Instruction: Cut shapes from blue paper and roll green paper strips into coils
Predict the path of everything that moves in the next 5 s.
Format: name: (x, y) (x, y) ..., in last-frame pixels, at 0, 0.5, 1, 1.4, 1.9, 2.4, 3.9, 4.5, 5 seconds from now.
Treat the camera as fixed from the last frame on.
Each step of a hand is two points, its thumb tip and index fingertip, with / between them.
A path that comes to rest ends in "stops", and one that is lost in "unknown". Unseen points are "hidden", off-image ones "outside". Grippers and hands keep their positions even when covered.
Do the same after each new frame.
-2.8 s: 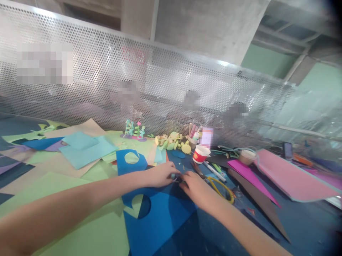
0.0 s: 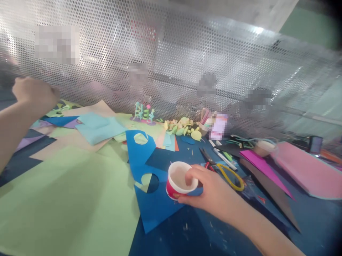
white marker pen: (225, 159) (225, 159) (225, 159) (225, 159) (225, 159) (228, 152) (259, 135) (238, 201) (187, 223)
left hand: (67, 84)/(51, 87) (189, 211)/(207, 156) (193, 204)/(204, 160) (191, 192)/(202, 160) (192, 191)/(204, 161) (196, 178)/(203, 149) (198, 139)/(187, 149) (186, 165)/(198, 159) (188, 192)/(200, 178)
right hand: (181, 199)/(194, 188) (185, 200)/(187, 170) (182, 202)/(186, 197) (191, 201)/(193, 201) (233, 143)/(234, 142) (227, 154)/(229, 158) (244, 124)/(256, 137) (221, 183)/(227, 202) (182, 210)/(183, 224)

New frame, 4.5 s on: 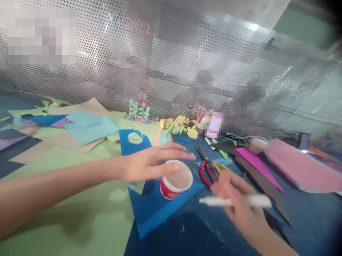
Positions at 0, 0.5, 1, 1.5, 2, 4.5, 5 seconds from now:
red and white paper cup: (175, 181) (176, 186) (176, 186) (177, 185) (177, 184) (173, 187) (173, 186)
white marker pen: (235, 202) (181, 226) (163, 221) (171, 223) (198, 210) hidden hidden
left hand: (181, 166)/(195, 159) (184, 194)/(196, 179) (184, 194)/(194, 181) (186, 194)/(194, 181) (186, 192)/(193, 180) (177, 176)/(193, 180) (178, 176)/(194, 179)
right hand: (219, 184)/(224, 204) (177, 214)/(179, 230) (166, 217)/(168, 237) (180, 225)/(180, 244) (192, 208)/(200, 215) unknown

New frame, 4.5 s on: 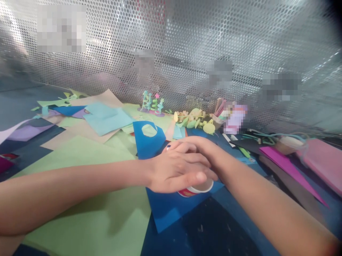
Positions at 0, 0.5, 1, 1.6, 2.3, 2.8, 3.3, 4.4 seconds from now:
red and white paper cup: (196, 186) (197, 186) (195, 156) (186, 139) (186, 137) (189, 135) stops
white marker pen: hidden hidden hidden (202, 186) (217, 177) (236, 143) (238, 148) (238, 148)
blue paper sheet with round cutouts: (166, 198) (166, 198) (166, 198) (166, 198) (166, 198) (166, 198) (176, 168) (138, 131)
scissors with red and yellow handles: (236, 170) (236, 170) (236, 170) (236, 170) (236, 170) (236, 170) (236, 170) (222, 160)
left hand: (206, 176)/(221, 181) (207, 177)/(223, 181) (200, 142)/(209, 137) (198, 140)/(198, 127) (186, 132)/(184, 125) (175, 208)/(182, 161) (169, 163)/(177, 156) (170, 111)/(164, 121)

